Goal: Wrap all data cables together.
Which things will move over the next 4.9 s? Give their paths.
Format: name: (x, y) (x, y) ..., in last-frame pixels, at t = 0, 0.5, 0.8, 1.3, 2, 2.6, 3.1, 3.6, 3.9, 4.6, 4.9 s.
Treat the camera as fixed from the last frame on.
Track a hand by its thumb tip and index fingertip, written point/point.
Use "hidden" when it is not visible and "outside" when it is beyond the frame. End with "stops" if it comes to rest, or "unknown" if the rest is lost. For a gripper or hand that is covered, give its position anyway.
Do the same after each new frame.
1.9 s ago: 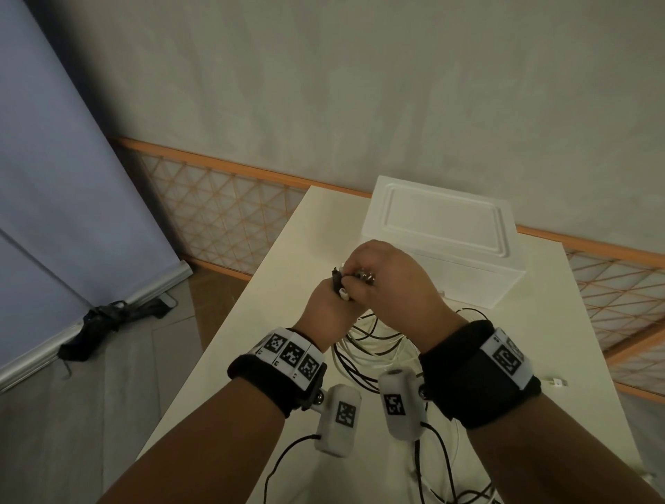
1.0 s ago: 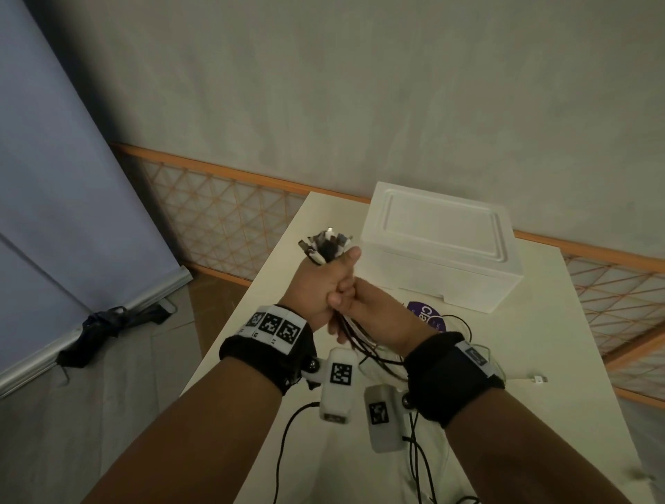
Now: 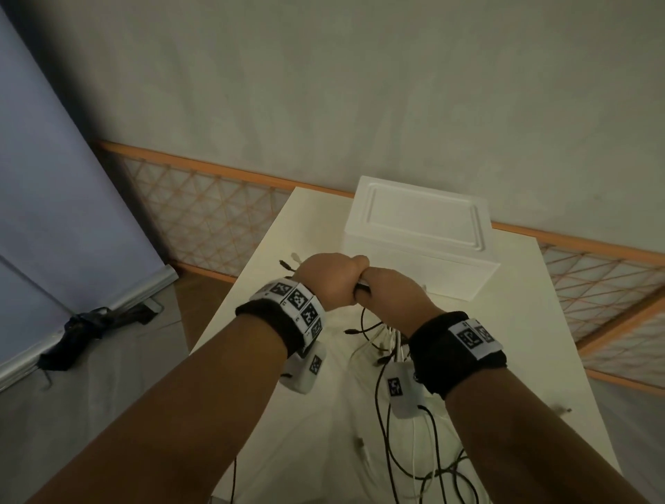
bundle of black and white data cables: (379, 327) (388, 285) (350, 283) (324, 291) (325, 266) (324, 264) (349, 249) (363, 227) (350, 248) (322, 269) (335, 268)
left hand: (355, 285)/(354, 272) (312, 259)/(308, 264) (287, 247)/(284, 253) (258, 218)/(258, 224) (284, 175)/(274, 184) (277, 203)/(279, 206) (284, 121)/(271, 139) (248, 144)/(246, 154) (281, 184)/(279, 191) (273, 193)/(273, 198) (292, 182)/(290, 190)
right hand: (356, 286)/(359, 288) (441, 315)/(448, 309) (447, 305)/(457, 317) (405, 344)/(416, 353) (311, 333)/(316, 312) (392, 326)/(402, 330) (363, 321)/(366, 306) (485, 319)/(506, 305) (437, 294)/(452, 272) (422, 298)/(417, 293) (348, 306)/(348, 306)

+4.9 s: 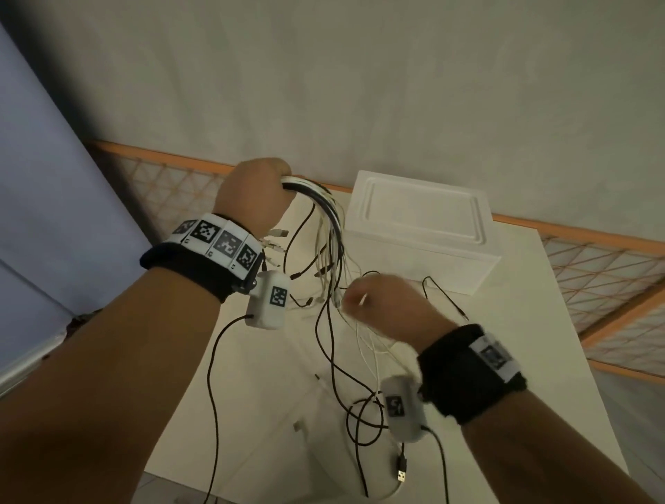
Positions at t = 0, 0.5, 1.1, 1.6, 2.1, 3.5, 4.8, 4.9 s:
bundle of black and white data cables: (332, 265) (307, 215) (310, 236) (340, 233) (330, 226) (319, 243) (335, 219) (332, 217)
left hand: (286, 178)/(285, 187) (213, 118)/(210, 132) (259, 117)/(251, 134) (331, 113)/(310, 137) (253, 121)/(255, 132) (279, 154)/(279, 160) (230, 131)/(230, 138) (222, 130)/(222, 138)
right hand: (347, 303)/(347, 303) (453, 388)/(439, 365) (407, 348)/(391, 341) (321, 281)/(327, 267) (400, 357)/(388, 316) (382, 302)/(403, 344) (462, 335)/(483, 338) (456, 349)/(478, 335)

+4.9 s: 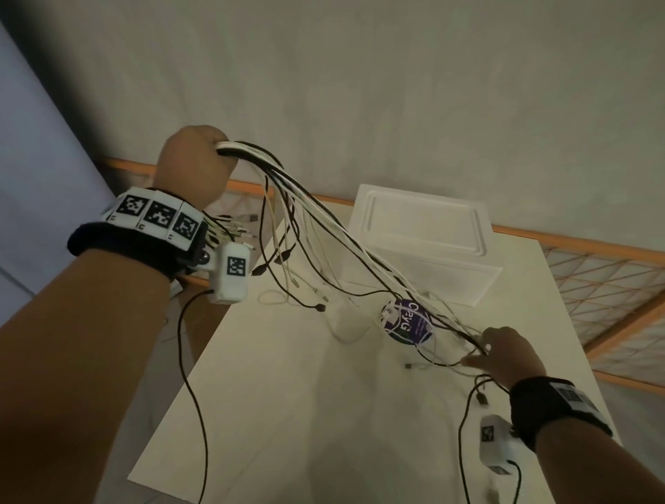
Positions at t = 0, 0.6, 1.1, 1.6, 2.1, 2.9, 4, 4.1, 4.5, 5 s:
bundle of black and white data cables: (335, 231) (288, 254) (343, 295) (347, 305) (314, 296) (316, 267) (346, 309) (331, 299) (268, 250) (291, 279)
left hand: (229, 150)/(229, 157) (222, 150)/(219, 159) (341, 243)/(352, 230) (339, 250)/(328, 257) (293, 229)/(296, 205) (280, 176)/(275, 181) (359, 267)/(353, 271) (343, 230)/(340, 241) (255, 159)/(254, 169) (302, 198)/(290, 216)
right hand: (460, 361)/(481, 346) (417, 324)/(416, 335) (368, 255)/(364, 263) (376, 275)/(367, 254) (374, 417)/(380, 377) (349, 331)/(348, 340) (349, 244)/(350, 252) (349, 258)/(353, 233) (437, 333)/(441, 341) (419, 263)/(427, 260)

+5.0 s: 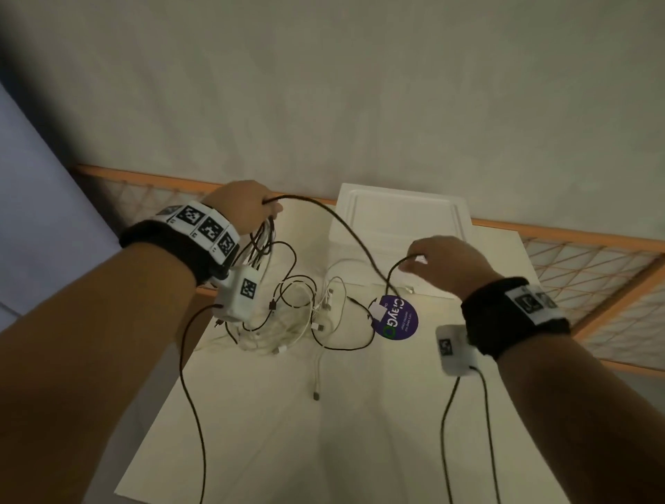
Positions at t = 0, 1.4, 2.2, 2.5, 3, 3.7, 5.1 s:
bundle of black and white data cables: (272, 281) (249, 249) (311, 247) (292, 219) (336, 300) (339, 355) (322, 341)
left hand: (280, 200)/(269, 218) (215, 145)/(230, 152) (284, 176)/(298, 143) (257, 158)/(248, 129) (334, 251)/(340, 213) (308, 253)/(309, 264) (325, 283)/(332, 296)
right hand: (399, 259)/(407, 255) (535, 378)/(536, 386) (332, 288)/(339, 288) (424, 357)/(430, 355) (333, 261)/(325, 188) (312, 289)/(312, 276) (279, 270)/(271, 269)

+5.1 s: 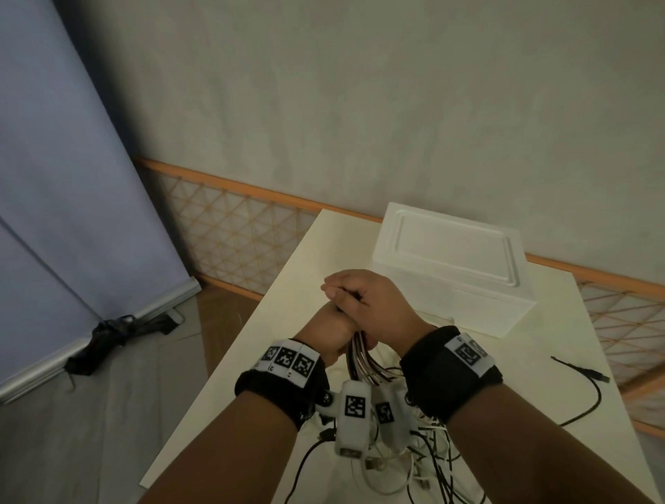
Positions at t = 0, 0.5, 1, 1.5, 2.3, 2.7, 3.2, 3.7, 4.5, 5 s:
bundle of black and white data cables: (366, 369) (363, 369) (367, 373) (368, 374) (376, 386) (374, 386) (365, 374) (370, 378) stops
left hand: (376, 308)/(380, 322) (384, 322)/(379, 319) (373, 315)/(376, 336) (386, 336)/(387, 337) (383, 325)/(395, 322) (379, 316)/(386, 314) (382, 324)/(382, 318) (368, 328)/(374, 326) (376, 332)/(381, 342) (372, 296)/(381, 306)
right hand: (330, 288)/(321, 286) (380, 240)/(341, 252) (333, 288)/(334, 299) (334, 278)/(353, 300) (364, 301)/(354, 279) (357, 301)/(356, 288) (341, 277)/(325, 266) (346, 281)/(335, 286) (327, 292)/(317, 279) (341, 290)/(330, 274)

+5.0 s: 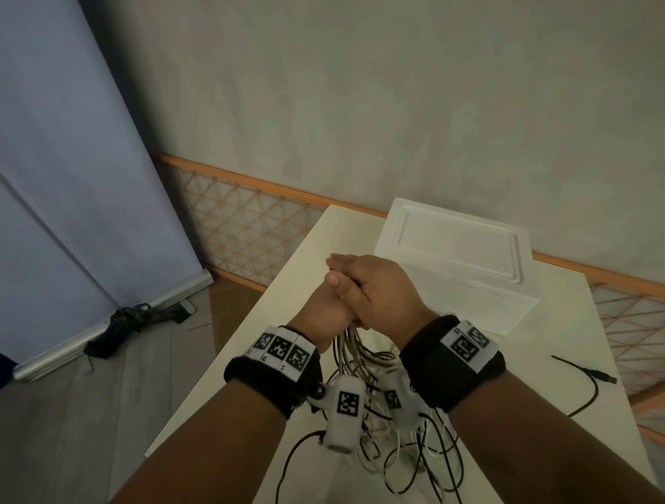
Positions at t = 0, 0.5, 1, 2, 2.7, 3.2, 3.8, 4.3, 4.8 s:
bundle of black and white data cables: (359, 362) (356, 357) (338, 313) (330, 290) (344, 328) (360, 342) (335, 325) (353, 322) (349, 333)
left hand: (365, 283)/(374, 293) (360, 292)/(368, 293) (311, 220)/(303, 231) (330, 244)/(318, 267) (299, 256)/(291, 273) (263, 250)/(257, 266) (302, 242)/(292, 263) (285, 224)/(276, 244) (271, 219)/(265, 235)
right hand: (331, 274)/(325, 260) (318, 255)/(320, 224) (342, 324)/(354, 332) (324, 290)/(334, 294) (349, 329)/(358, 342) (450, 365)/(444, 364) (326, 342)/(326, 325) (399, 352)/(415, 338) (396, 397)/(415, 345)

